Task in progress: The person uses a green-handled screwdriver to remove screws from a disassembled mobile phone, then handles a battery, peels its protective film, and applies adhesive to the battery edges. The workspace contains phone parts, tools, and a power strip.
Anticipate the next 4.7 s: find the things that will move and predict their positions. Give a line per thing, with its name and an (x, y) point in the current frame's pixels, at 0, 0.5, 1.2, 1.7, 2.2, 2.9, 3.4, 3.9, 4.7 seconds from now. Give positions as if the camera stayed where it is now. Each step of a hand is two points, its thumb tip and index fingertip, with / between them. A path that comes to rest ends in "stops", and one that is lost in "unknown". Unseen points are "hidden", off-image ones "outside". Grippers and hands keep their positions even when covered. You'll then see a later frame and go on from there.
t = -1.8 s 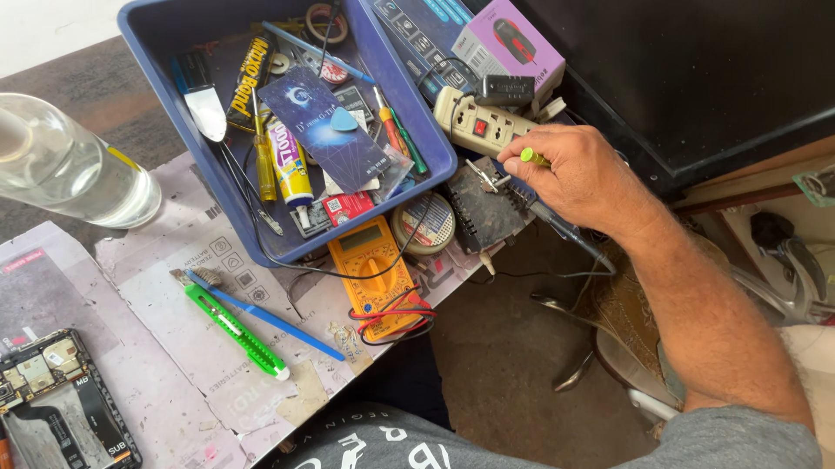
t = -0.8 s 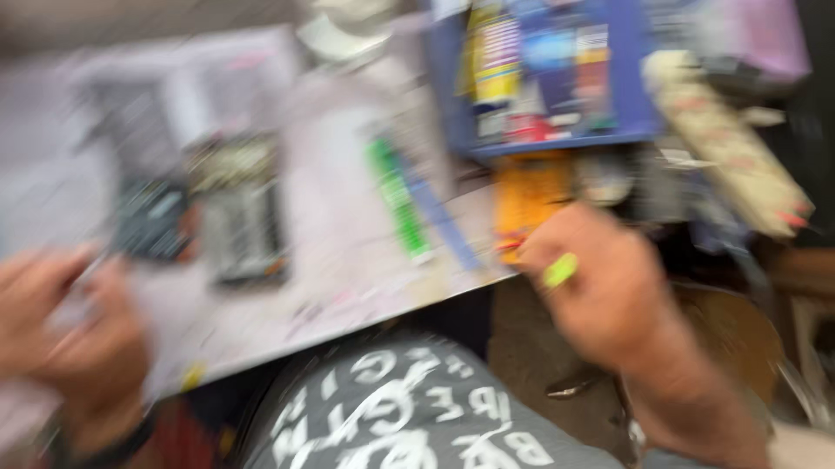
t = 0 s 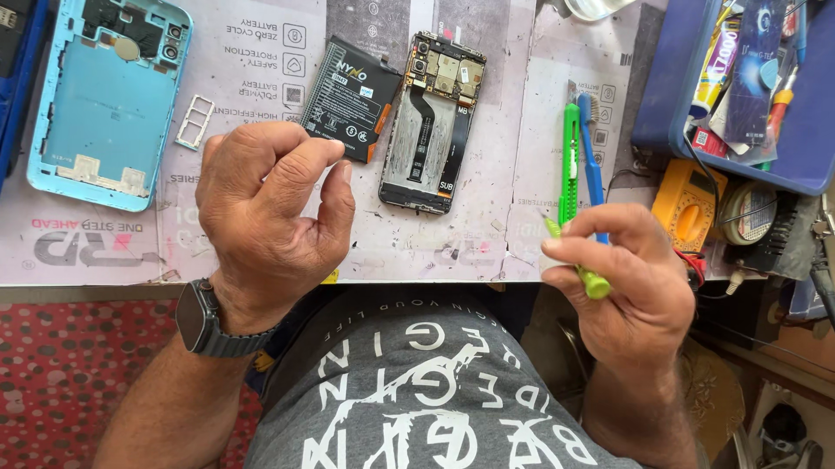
green-handled screwdriver: (578, 263) (538, 221) (566, 219) (577, 241) (563, 240) (538, 228) (448, 213) (441, 207) (381, 214)
left hand: (333, 170)/(326, 157) (340, 161)/(332, 149) (424, 236)/(421, 216) (458, 268)/(453, 254) (456, 263)/(448, 258) (388, 213)/(383, 186) (363, 209)/(350, 197) (363, 205)/(347, 198) (397, 228)/(385, 188)
right hand: (549, 268)/(564, 245) (541, 230)/(594, 199) (580, 220)/(645, 183) (609, 253)/(683, 207) (593, 251)/(667, 207) (545, 242)/(628, 209) (466, 229)/(512, 201) (458, 223)/(497, 193) (393, 227)/(402, 204)

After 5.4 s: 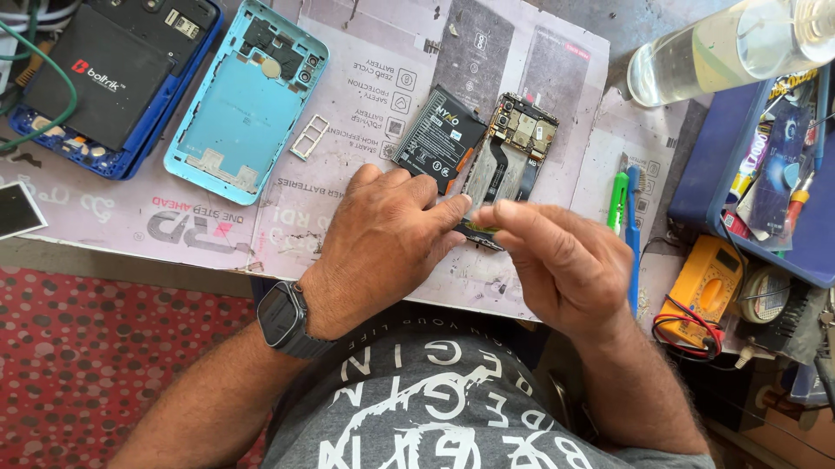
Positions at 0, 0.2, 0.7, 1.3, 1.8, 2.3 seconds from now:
green-handled screwdriver: (485, 218) (481, 225) (479, 227) (475, 224) (496, 221) (515, 218)
right hand: (491, 234)/(502, 203) (491, 241)/(503, 208) (485, 240)/(499, 203) (478, 240)/(498, 207) (487, 240)/(489, 217) (507, 220)/(535, 187)

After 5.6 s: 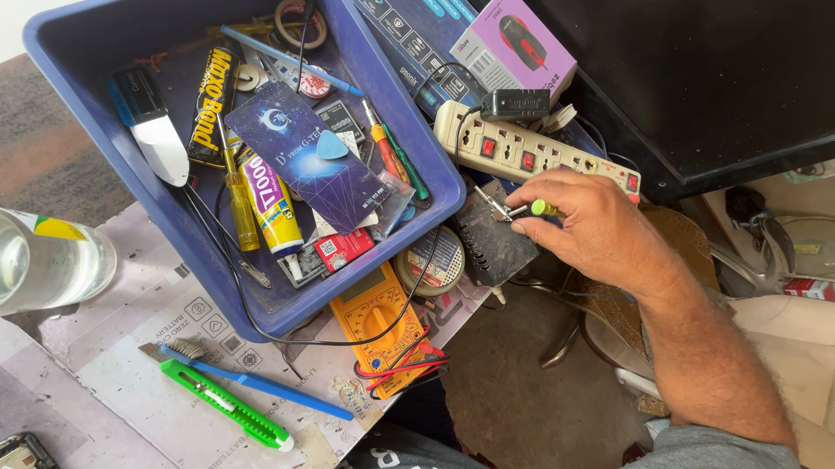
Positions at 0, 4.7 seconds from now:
green-handled screwdriver: (538, 208) (533, 343)
magnet with a cluster of metal bits and screws: (498, 208) (458, 317)
right hand: (517, 228)/(513, 200) (485, 292)/(477, 295)

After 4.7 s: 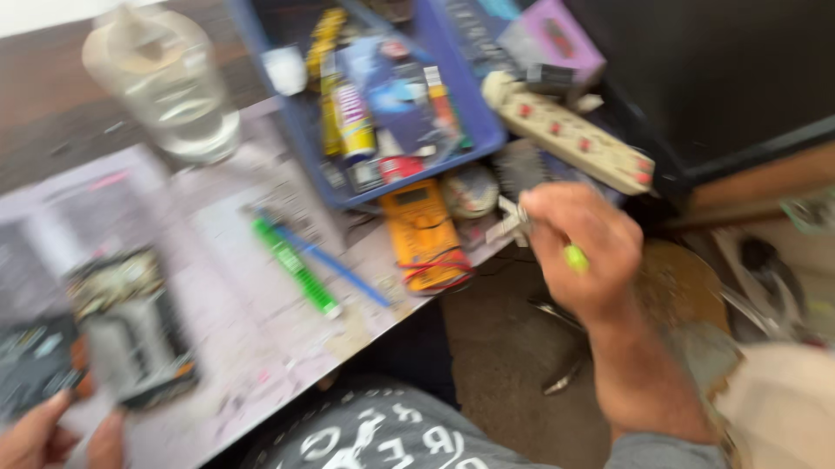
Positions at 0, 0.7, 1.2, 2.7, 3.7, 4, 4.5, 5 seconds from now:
green-handled screwdriver: (571, 254) (314, 381) (311, 355) (303, 400) (292, 376) (299, 374) (287, 365) (279, 373)
magnet with a cluster of metal bits and screws: (509, 221) (221, 424) (223, 405) (212, 417) (208, 417) (213, 414) (217, 415) (207, 418)
left hand: (109, 422)/(68, 405) (225, 436)/(180, 419) (227, 425)/(189, 401) (221, 428)/(175, 403) (221, 447)/(176, 399) (222, 441)/(183, 406) (215, 442)/(166, 393) (219, 439)/(162, 397)
right hand: (536, 208)/(533, 198) (261, 405)/(242, 378) (265, 394)/(249, 379) (246, 402)/(239, 398) (242, 402)/(239, 393) (247, 404)/(245, 393) (247, 394)/(249, 395) (232, 400)/(243, 400)

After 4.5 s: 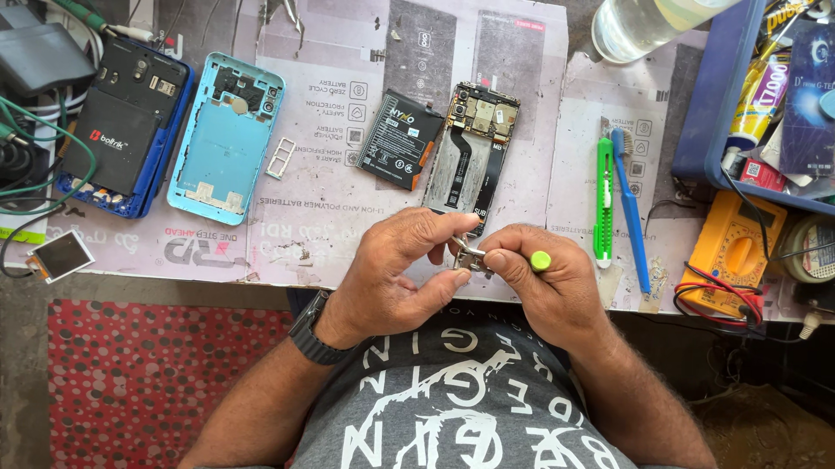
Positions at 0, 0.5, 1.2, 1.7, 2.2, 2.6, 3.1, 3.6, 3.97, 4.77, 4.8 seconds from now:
green-handled screwdriver: (539, 262) (536, 264) (536, 271) (542, 288) (524, 294) (529, 295) (541, 267) (562, 267) (530, 282) (529, 247) (529, 249)
magnet with a cluster of metal bits and screws: (470, 257) (467, 254) (470, 259) (477, 252) (469, 251) (470, 258) (473, 270) (468, 256) (462, 244) stops
left hand: (463, 276)/(474, 215) (473, 277)/(472, 216) (462, 272)/(480, 221) (461, 266)/(468, 230) (461, 260)/(460, 244) (461, 269)/(463, 252) (463, 271)/(472, 260) (454, 261)/(464, 246) (457, 254)/(455, 238) (456, 255)/(451, 245) (458, 256)/(452, 245)
right hand: (493, 258)/(483, 258) (489, 254)/(482, 259) (496, 248)/(490, 269) (498, 257)/(496, 266) (474, 265)/(493, 261) (477, 267)/(483, 262) (482, 260)/(492, 262) (501, 255)/(497, 249) (479, 260)/(477, 245) stops

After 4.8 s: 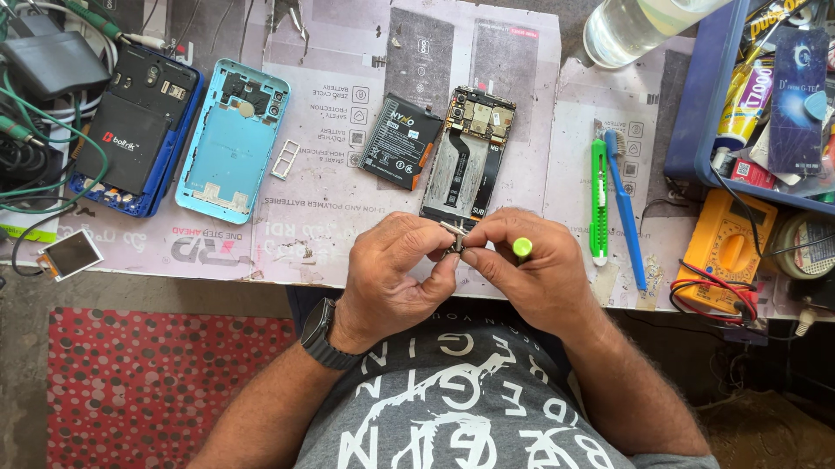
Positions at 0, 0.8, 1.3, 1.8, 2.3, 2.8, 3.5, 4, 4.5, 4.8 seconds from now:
green-handled screwdriver: (522, 248) (603, 235) (656, 339) outside outside (683, 302) (558, 233) (584, 228) (592, 241) (594, 240)
magnet with a cluster of metal bits and screws: (458, 240) (436, 231) (591, 270) outside hidden hidden hidden hidden hidden hidden
left hand: (454, 254)/(448, 242) (429, 240)/(426, 224) (557, 311)/(580, 262) (482, 248)/(475, 220) (439, 234)/(432, 212) (436, 228)/(430, 212) (427, 221)/(424, 208) (465, 244)/(460, 229) (495, 248)/(489, 243) (497, 251)/(493, 247)
right hand: (471, 256)/(471, 243) (588, 244)/(583, 233) (607, 292)/(626, 285) outside outside (655, 301)/(673, 300) (551, 242)/(588, 207) (588, 233)/(633, 198) (601, 249)/(653, 213) (603, 249)/(652, 212)

